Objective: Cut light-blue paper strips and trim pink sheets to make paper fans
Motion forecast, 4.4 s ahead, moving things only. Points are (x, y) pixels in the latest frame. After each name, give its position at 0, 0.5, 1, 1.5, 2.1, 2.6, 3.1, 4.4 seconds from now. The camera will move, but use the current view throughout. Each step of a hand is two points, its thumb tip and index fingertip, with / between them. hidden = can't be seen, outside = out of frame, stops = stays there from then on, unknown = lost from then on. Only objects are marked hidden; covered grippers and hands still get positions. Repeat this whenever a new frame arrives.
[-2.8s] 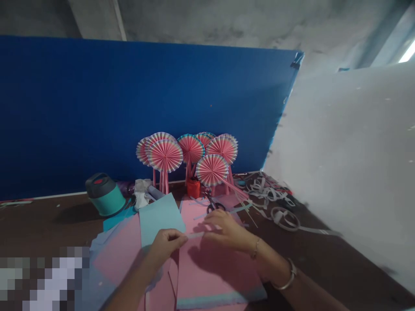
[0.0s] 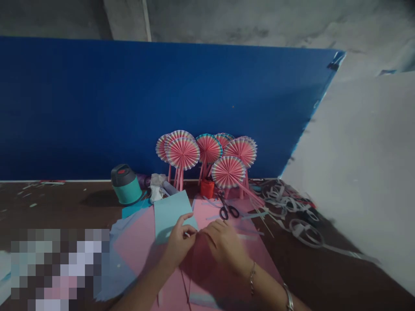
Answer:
pink sheet with light-blue trim: (224, 272) (223, 274) (224, 277) (224, 278) (226, 278) (227, 251) (236, 281) (236, 281)
white tape backing strip: (239, 232) (239, 232) (239, 237) (240, 238) (241, 238) (240, 206) hidden hidden
long light-blue paper strip: hidden hidden hidden hidden hidden hidden (242, 228) (204, 225)
left hand: (197, 234)/(193, 216) (197, 235)/(195, 216) (197, 236)/(197, 217) (198, 236)/(198, 218) (198, 236)/(198, 219) (188, 227)/(186, 213) unknown
right hand: (205, 234)/(201, 238) (204, 235)/(203, 240) (208, 241)/(202, 243) (206, 239)/(203, 245) (208, 240)/(204, 243) (244, 203)/(245, 206) (296, 195)/(295, 191) (215, 229)/(214, 230)

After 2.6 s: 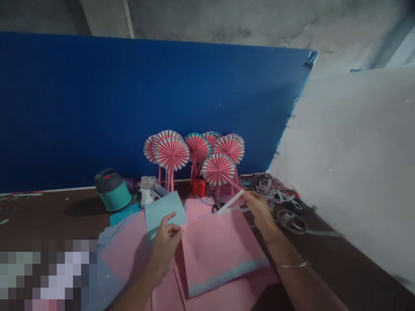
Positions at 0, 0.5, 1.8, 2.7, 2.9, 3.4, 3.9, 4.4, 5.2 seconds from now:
pink sheet with light-blue trim: (219, 248) (227, 278) stops
long light-blue paper strip: hidden (234, 224) (196, 224) (209, 235) (205, 238) stops
right hand: (234, 199)/(235, 202) (282, 187)/(281, 184) (207, 227)/(206, 228) (221, 236)/(221, 237) (220, 239)/(218, 243) (225, 237)/(226, 240) (224, 237)/(225, 240) (225, 238)/(225, 241) (230, 238)/(224, 238)

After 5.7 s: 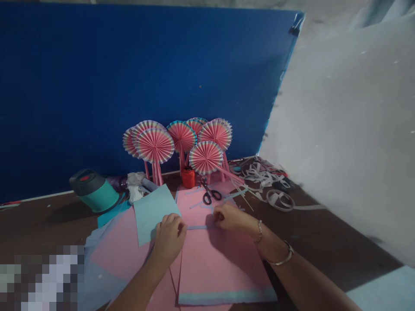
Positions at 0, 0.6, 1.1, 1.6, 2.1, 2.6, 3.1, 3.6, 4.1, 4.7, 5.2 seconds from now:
left hand: (181, 225)/(182, 231) (181, 226)/(182, 231) (180, 226)/(182, 231) (179, 226)/(183, 226) (201, 243)/(208, 236) (200, 244)/(209, 235) (200, 244)/(209, 235) (200, 244)/(209, 235) (200, 244)/(208, 235) (196, 246)/(201, 236) (195, 247)/(200, 237)
right hand: (222, 224)/(215, 224) (221, 224)/(215, 224) (223, 226)/(215, 224) (221, 225)/(215, 223) (222, 224)/(215, 223) (224, 224)/(217, 223) (230, 225)/(221, 223) (232, 224)/(224, 222) (231, 223)/(226, 224) (224, 220)/(227, 221) (220, 217)/(220, 215)

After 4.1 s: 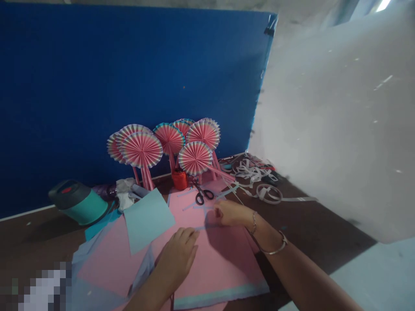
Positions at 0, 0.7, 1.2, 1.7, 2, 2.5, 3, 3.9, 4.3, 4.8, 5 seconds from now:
pink sheet with light-blue trim: (213, 261) (208, 260) (207, 261) (207, 262) (206, 262) (202, 264) (198, 266) (193, 274) stops
long light-blue paper strip: (199, 228) (197, 229) (195, 230) (192, 232) (189, 231) (187, 232) (193, 232) (160, 247) (159, 248) (156, 250) (156, 250)
light-blue paper strip: hidden (224, 194) (224, 194) (224, 194) (224, 194) (224, 194) (222, 194) (218, 194) (217, 194) (204, 220) (204, 224)
left hand: (194, 246)/(202, 236) (189, 249)/(195, 237) (188, 249)/(194, 238) (187, 249)/(191, 244) (183, 247)/(189, 236) (180, 242)/(189, 238) (189, 254)/(195, 254) (198, 263)/(202, 260) (197, 259)/(199, 261) (194, 252)/(200, 247) (196, 251)/(202, 243)
right hand: (223, 221)/(219, 222) (216, 219)/(219, 220) (212, 216)/(212, 214) (203, 227)/(196, 230) (200, 234)/(191, 233) (204, 230)/(192, 232) (216, 200)/(213, 201) (221, 193)/(219, 194) (221, 192)/(220, 193) (209, 223)/(209, 223) (211, 227)/(211, 229)

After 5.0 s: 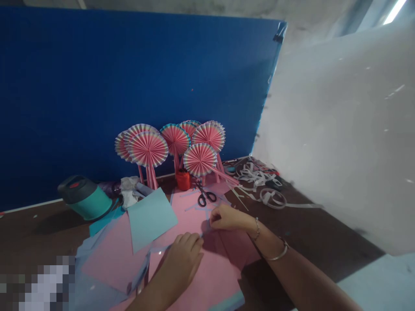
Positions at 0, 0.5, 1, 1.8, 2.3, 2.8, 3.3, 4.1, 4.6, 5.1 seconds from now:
pink sheet with light-blue trim: (194, 275) (194, 275) (194, 275) (194, 275) (194, 275) (194, 275) (194, 275) (194, 275) (193, 273) (191, 258)
light-blue paper strip: (208, 225) (205, 234) (205, 232) (205, 233) (204, 233) (204, 234) (205, 232) (208, 231) (206, 225) (197, 218)
left hand: (199, 252)/(205, 244) (198, 252)/(204, 250) (198, 252)/(203, 251) (198, 252)/(204, 252) (198, 252)/(203, 252) (198, 251)/(203, 247) (197, 251)/(202, 246) (195, 254)/(203, 240) (192, 251)/(203, 234) (184, 235)/(185, 214)
right hand: (214, 229)/(214, 231) (213, 227)/(216, 230) (212, 227)/(219, 229) (211, 228)/(218, 233) (213, 229)/(217, 235) (213, 229)/(214, 234) (216, 229)/(213, 232) (221, 225)/(219, 227) (210, 221)/(220, 228) (213, 214)/(211, 216)

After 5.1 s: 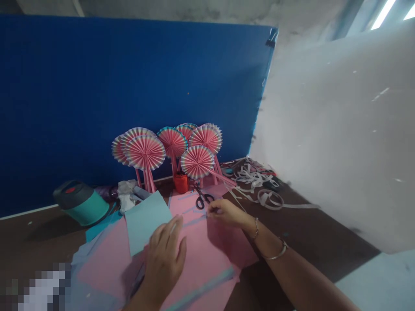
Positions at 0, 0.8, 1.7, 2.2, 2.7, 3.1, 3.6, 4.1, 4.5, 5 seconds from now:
pink sheet with light-blue trim: (188, 262) (186, 257) (189, 258) (197, 267) (201, 276) (203, 275) (205, 274) (207, 267) stops
light-blue paper strip: (194, 221) (191, 221) (192, 219) (198, 228) (201, 235) (203, 234) (196, 236) hidden hidden hidden
short light-blue paper strip: hidden hidden hidden hidden (217, 209) (204, 200) (203, 257) (193, 234) (189, 237) (183, 235)
left hand: (182, 238)/(182, 217) (170, 231)/(173, 236) (171, 231)/(173, 237) (182, 236)/(181, 241) (187, 240)/(188, 247) (187, 241)/(192, 243) (182, 236)/(186, 242) (175, 228)/(181, 237) (179, 235)/(178, 244) (165, 236)/(166, 246)
right hand: (211, 216)/(209, 219) (210, 211)/(207, 213) (212, 200)/(212, 206) (220, 198)/(215, 195) (221, 206)/(221, 211) (206, 202)/(211, 207) (209, 254)/(206, 255) (200, 232)/(198, 236) (196, 233)/(191, 237) (193, 227)/(193, 231)

